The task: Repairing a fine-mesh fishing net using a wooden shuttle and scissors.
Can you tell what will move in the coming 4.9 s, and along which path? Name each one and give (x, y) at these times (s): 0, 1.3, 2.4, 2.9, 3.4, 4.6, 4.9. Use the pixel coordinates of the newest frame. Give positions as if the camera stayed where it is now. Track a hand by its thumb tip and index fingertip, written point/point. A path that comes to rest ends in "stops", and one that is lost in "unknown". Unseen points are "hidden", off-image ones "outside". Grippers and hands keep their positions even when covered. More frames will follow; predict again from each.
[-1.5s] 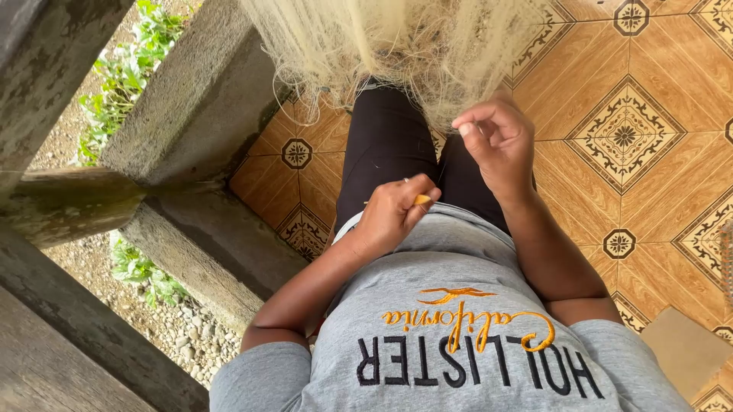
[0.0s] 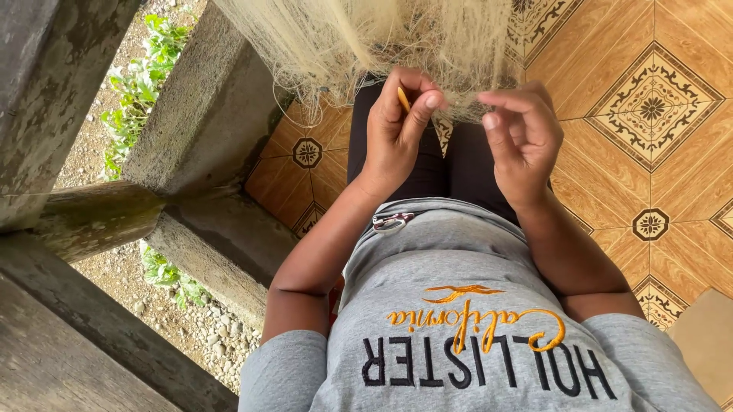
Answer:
wooden netting shuttle: (404, 101) (415, 122) (405, 165) (407, 169) (405, 174) (382, 183) (377, 185)
pale fine-mesh fishing net: (384, 48) (383, 51) (379, 48) (375, 51) (367, 51) stops
left hand: (440, 96)/(434, 95) (443, 114)/(440, 115) (437, 166)/(429, 133) (428, 159)/(431, 161) (426, 167)/(425, 167) (406, 176)/(406, 185) (402, 176)/(402, 187)
right hand: (485, 114)/(483, 99) (463, 123)/(462, 119) (469, 110)/(467, 101) (470, 116)/(482, 119) (484, 114)/(489, 93) (453, 109)/(446, 104) (463, 100)/(455, 100)

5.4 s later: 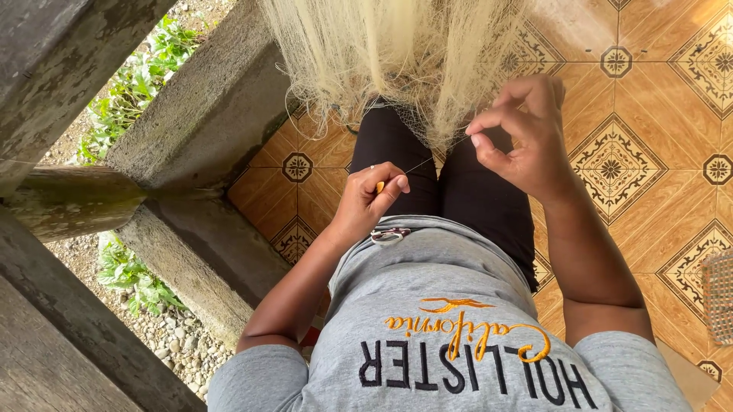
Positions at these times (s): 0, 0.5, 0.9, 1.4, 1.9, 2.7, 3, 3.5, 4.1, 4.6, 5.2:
wooden netting shuttle: (379, 189) (387, 198) (405, 209) (366, 186) (451, 188) (522, 225) (516, 223) (506, 218) (502, 225) (501, 224) (493, 226)
small metal scissors: (392, 233) (392, 233) (392, 233) (392, 233) (402, 211) (380, 238) (394, 253) (438, 219) (452, 201) stops
pale fine-mesh fishing net: (392, 59) (395, 64) (388, 76) (377, 89) (388, 80) (401, 55) (396, 64) (393, 70) stops
left hand: (406, 182)/(404, 192) (409, 187)/(402, 202) (423, 195)/(419, 205) (357, 173)/(389, 159) (403, 219)/(404, 199) (359, 252)/(388, 232) (393, 270)/(412, 246) (423, 234)/(434, 207) (435, 216)/(444, 195) (433, 213)/(445, 189) (433, 210)/(447, 189)
right hand: (474, 133)/(477, 135) (473, 123)/(472, 129) (440, 168)/(419, 140) (453, 152)/(435, 158) (460, 155)/(445, 161) (482, 200)/(456, 148) (481, 193)/(450, 190) (484, 181)/(450, 170) stops

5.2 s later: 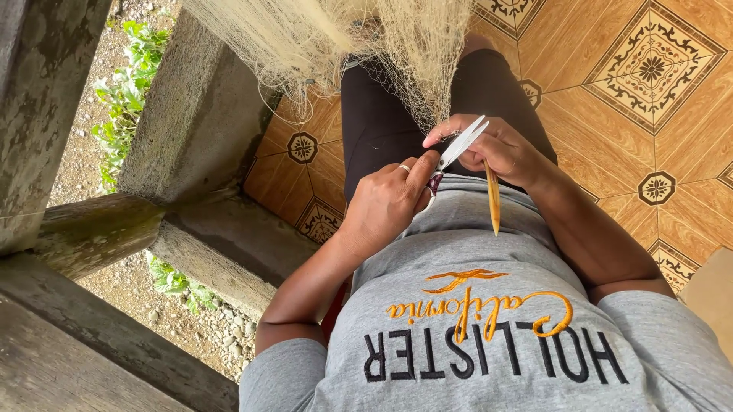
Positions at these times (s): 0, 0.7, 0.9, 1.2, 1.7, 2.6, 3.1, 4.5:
wooden netting shuttle: (491, 187) (494, 174) (494, 176) (485, 178) (459, 185) (452, 165) (407, 174) (315, 145)
small metal scissors: (442, 168) (354, 232) (366, 225) (395, 206) (404, 194) (397, 198) stops
pale fine-mesh fishing net: (346, 41) (349, 54) (344, 50) (343, 31) outside outside outside (329, 28)
left hand: (423, 183)/(433, 157) (355, 239)/(353, 235) (367, 230)/(363, 234) (393, 215)/(386, 201) (395, 213)/(401, 184) (424, 181)/(416, 165) (429, 177)/(429, 166) (344, 144)/(347, 144)
right hand: (470, 142)/(431, 133) (468, 126)/(438, 127) (468, 126)/(439, 128) (463, 131)/(436, 134) (437, 143)/(410, 145) (432, 127)/(405, 126) (408, 131)/(383, 133) (415, 120)/(393, 92)

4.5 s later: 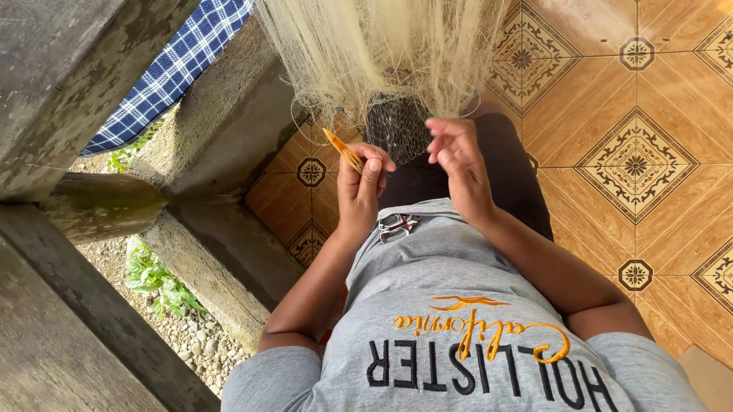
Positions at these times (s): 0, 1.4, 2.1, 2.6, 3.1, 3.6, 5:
wooden netting shuttle: (347, 154) (342, 86) (340, 80) (341, 74) (345, 75) (345, 76) (348, 83)
pale fine-mesh fishing net: (384, 57) (408, 72) stops
left hand: (374, 158)/(376, 160) (366, 95)/(371, 96) (363, 87)/(368, 88) (360, 78)/(365, 79) (366, 81)/(371, 85) (366, 82)/(370, 86) (370, 90)/(373, 93)
right hand: (442, 149)/(426, 122) (533, 86)/(534, 82) (531, 89)/(536, 71) (518, 75)/(528, 69) (497, 84)/(532, 50) (494, 100)/(535, 80) (494, 89)/(485, 86)

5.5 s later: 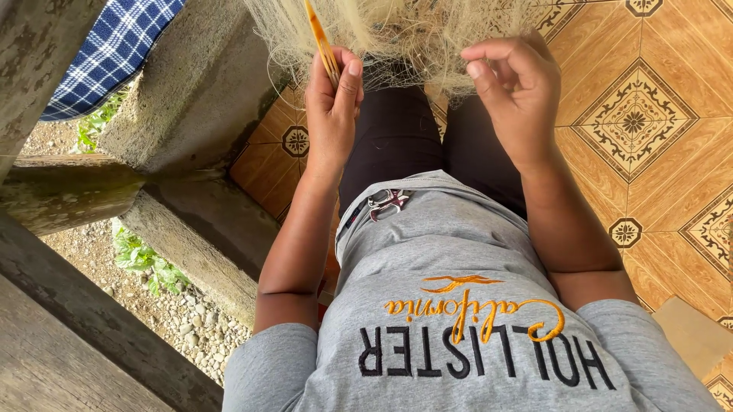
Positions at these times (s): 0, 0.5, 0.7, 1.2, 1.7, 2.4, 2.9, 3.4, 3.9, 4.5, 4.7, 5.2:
wooden netting shuttle: (326, 54) (332, 82) (393, 76) (399, 80) (389, 93) (386, 92) (390, 91) (391, 88) (394, 94) (404, 102) (405, 102) (391, 88)
left hand: (357, 63)/(358, 65) (382, 82)/(369, 65) (434, 99)/(429, 64) (436, 92)/(437, 88) (440, 104)/(440, 89) (419, 96)/(432, 87) (446, 113)/(441, 104) (440, 110)/(440, 106) (443, 115)/(440, 112) (446, 118)/(446, 116) (447, 117)/(447, 115) (432, 102)/(438, 96)
right hand: (467, 61)/(467, 58) (481, 72)/(482, 73) (481, 75)/(481, 75) (477, 76)/(477, 76) (453, 89)/(457, 86) (454, 92)/(460, 93) (456, 92)/(460, 94) (458, 92)/(459, 93) (451, 111)/(453, 105) (455, 108)/(461, 106) (459, 108)/(463, 105) (471, 88)/(475, 86)

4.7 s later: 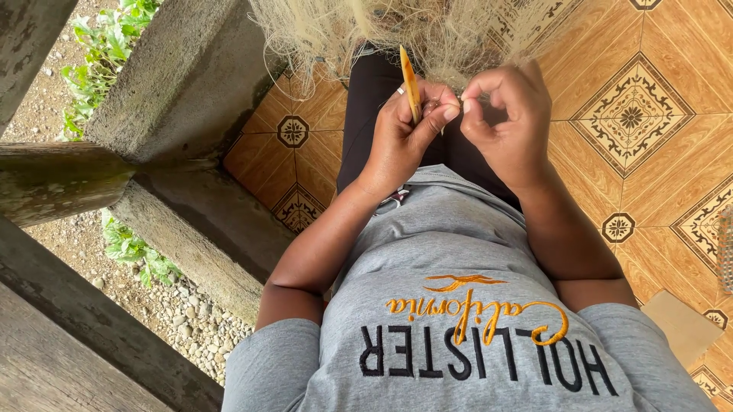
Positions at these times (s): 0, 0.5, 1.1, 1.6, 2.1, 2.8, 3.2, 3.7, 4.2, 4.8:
wooden netting shuttle: (411, 95) (398, 80) (397, 83) (404, 92) (398, 90) (357, 102) (395, 128) (428, 103) (418, 108) (415, 105)
pale fine-mesh fishing net: (401, 32) (402, 31) (402, 31) (407, 21) (403, 9) (405, 13) (406, 8) outside (408, 9) (405, 12)
left hand: (455, 111)/(455, 109) (439, 95)/(446, 89) (443, 100)/(438, 84) (450, 110)/(444, 93) (446, 102)/(438, 90) (381, 95)/(393, 69) (392, 138)/(401, 86) (390, 110)/(421, 88) (386, 110)/(414, 92) (379, 113)/(409, 89)
right hand: (466, 102)/(471, 99) (480, 82)/(484, 80) (479, 83)/(477, 84) (482, 88)/(457, 71) (457, 92)/(459, 83) (463, 99)/(466, 91) (471, 100)/(474, 89) (459, 105)/(461, 94) stops

